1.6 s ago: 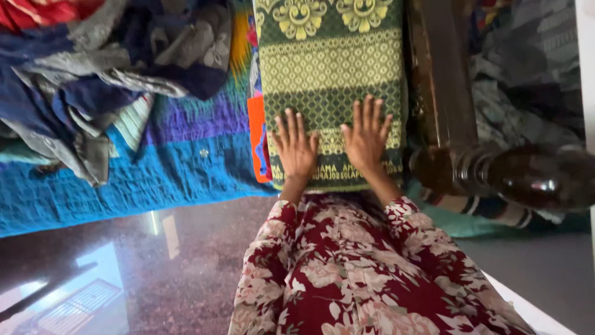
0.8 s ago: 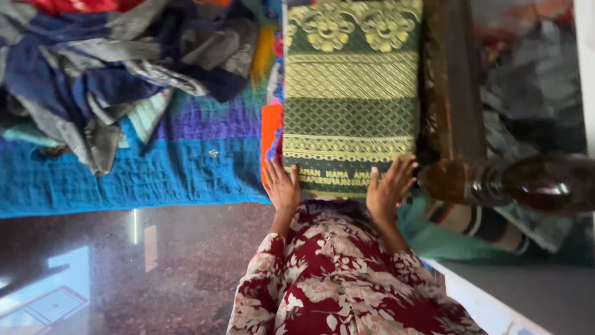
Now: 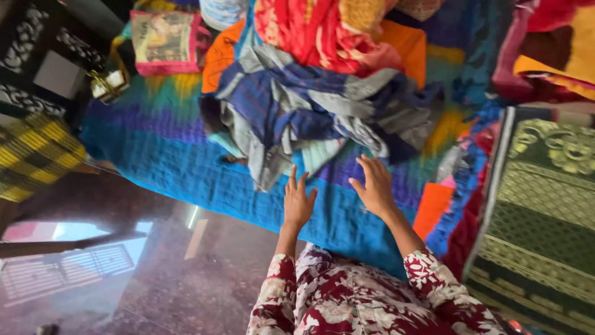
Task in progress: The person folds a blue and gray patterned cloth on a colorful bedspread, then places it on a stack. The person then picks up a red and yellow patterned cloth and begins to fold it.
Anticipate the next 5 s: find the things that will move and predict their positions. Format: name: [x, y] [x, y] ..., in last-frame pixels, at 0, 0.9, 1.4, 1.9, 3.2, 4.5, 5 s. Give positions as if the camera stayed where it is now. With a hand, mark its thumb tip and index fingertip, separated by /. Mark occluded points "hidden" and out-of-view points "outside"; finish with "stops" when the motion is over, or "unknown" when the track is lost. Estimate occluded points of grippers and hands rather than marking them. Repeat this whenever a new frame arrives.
blue and gray patterned cloth: [316, 107] [288, 113] [287, 100] [281, 96] [287, 118] [295, 124] [275, 114]
left hand: [316, 192]/[306, 174] [276, 139]/[274, 123] [278, 119]/[284, 114] [210, 84]/[210, 66] [231, 70]/[223, 70] [286, 109]/[281, 103] [119, 24]/[116, 32]
right hand: [351, 181]/[360, 160] [301, 123]/[302, 122] [313, 116]/[306, 108] [321, 127]/[324, 121] [329, 108]/[346, 103] [303, 115]/[307, 99] [370, 113]/[370, 104]

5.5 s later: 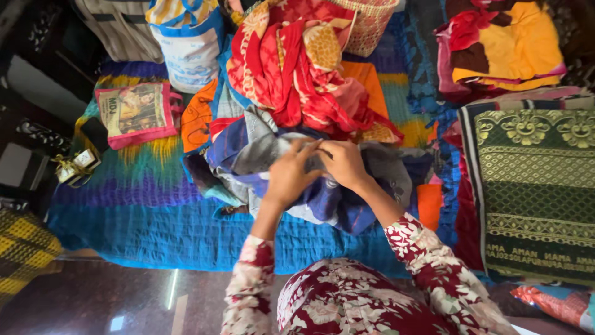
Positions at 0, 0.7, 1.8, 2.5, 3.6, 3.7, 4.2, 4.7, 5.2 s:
blue and gray patterned cloth: [311, 177] [298, 177] [287, 173] [297, 178] [288, 183] [286, 186] [300, 186] [309, 193] [302, 179]
left hand: [314, 167]/[308, 148] [196, 161]/[193, 163] [153, 133]/[150, 134] [265, 161]/[262, 160] [220, 172]/[226, 161] [207, 176]/[210, 169] [261, 272]/[242, 266] [282, 234]/[274, 220] [303, 208]/[295, 194]
right hand: [320, 151]/[321, 149] [356, 146]/[353, 139] [340, 158]/[349, 153] [304, 174]/[312, 161] [320, 176]/[321, 171] [321, 175]/[322, 171] [305, 190]/[302, 181] [301, 177]/[302, 168] [314, 210]/[313, 206]

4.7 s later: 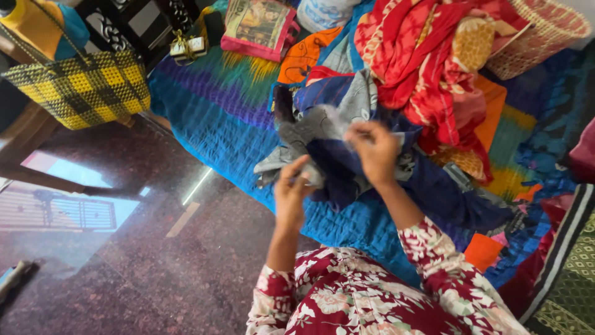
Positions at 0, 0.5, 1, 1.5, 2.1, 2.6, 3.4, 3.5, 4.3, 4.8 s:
blue and gray patterned cloth: [349, 154] [349, 137] [339, 114] [334, 110] [327, 112] [314, 112] [321, 117] [332, 125] [356, 126] [357, 127]
left hand: [305, 177]/[304, 163] [335, 164]/[335, 149] [340, 141]/[339, 120] [340, 135]/[335, 117] [331, 141]/[331, 120] [340, 145]/[343, 142] [363, 127]/[364, 123] [362, 123]/[363, 118] [355, 115]/[360, 111] [375, 122]/[380, 118]
right hand: [349, 134]/[354, 126] [345, 170]/[346, 165] [345, 145]/[348, 135] [348, 142]/[349, 135] [344, 139]/[347, 132] [387, 142]/[386, 135] [475, 181]/[477, 174] [484, 177]/[490, 170] [495, 170]/[506, 163] [513, 175]/[522, 170]

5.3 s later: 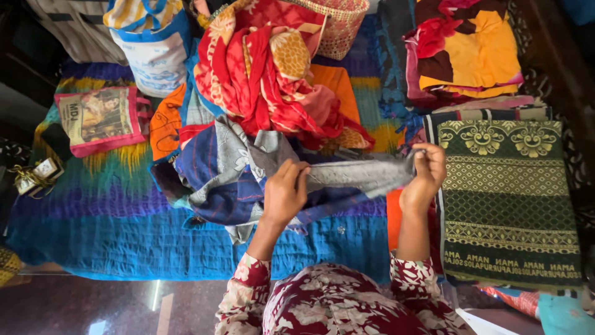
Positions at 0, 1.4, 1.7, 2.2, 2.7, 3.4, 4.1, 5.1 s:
blue and gray patterned cloth: [274, 181] [211, 195] [210, 194] [226, 192] [244, 178] [255, 183] [267, 180] [263, 175]
left hand: [305, 169]/[306, 167] [249, 195]/[241, 189] [252, 193]/[252, 183] [227, 177]/[230, 170] [234, 162]/[239, 158] [312, 180]/[308, 176] [284, 168]/[282, 162] [235, 159]/[234, 152]
right hand: [414, 150]/[413, 147] [299, 175]/[298, 170] [296, 191]/[293, 183] [333, 184]/[334, 177] [370, 155]/[370, 150] [315, 182]/[319, 176] [353, 163]/[353, 158] [372, 115]/[377, 111]

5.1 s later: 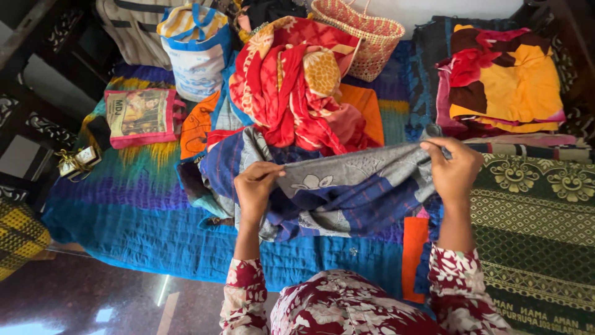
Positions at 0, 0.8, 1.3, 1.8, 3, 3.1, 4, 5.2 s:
blue and gray patterned cloth: [307, 191] [308, 194] [302, 191] [291, 195] [316, 185] [316, 184] [297, 183] [298, 191]
left hand: [279, 172]/[279, 165] [281, 178]/[279, 172] [315, 175]/[316, 170] [317, 186]/[321, 179] [257, 197]/[256, 196] [243, 192]/[243, 189] [332, 195]/[331, 186] [352, 214]/[347, 196]
right hand: [425, 143]/[431, 139] [411, 154]/[412, 149] [366, 165]/[369, 148] [335, 180]/[331, 176] [401, 132]/[404, 128] [403, 131]/[406, 128] [366, 142]/[382, 153] [359, 218]/[361, 211]

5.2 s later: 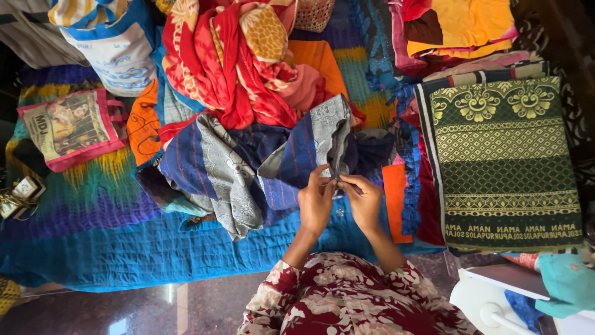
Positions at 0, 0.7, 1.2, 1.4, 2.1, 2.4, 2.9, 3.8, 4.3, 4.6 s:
blue and gray patterned cloth: [274, 167] [281, 164] [279, 166] [278, 169] [268, 179] [261, 193] [265, 203] outside outside outside
left hand: [334, 181]/[326, 163] [338, 184]/[328, 168] [336, 182]/[321, 167] [322, 187]/[314, 171] [229, 239]/[225, 225] [161, 261]/[159, 251] [161, 285]/[156, 281] outside outside outside
right hand: [342, 183]/[343, 175] [347, 180]/[348, 175] [338, 196]/[349, 173] [332, 203]/[338, 180] [313, 189]/[307, 182] [326, 175]/[323, 172] [342, 137]/[333, 131] [220, 300]/[213, 302] outside outside

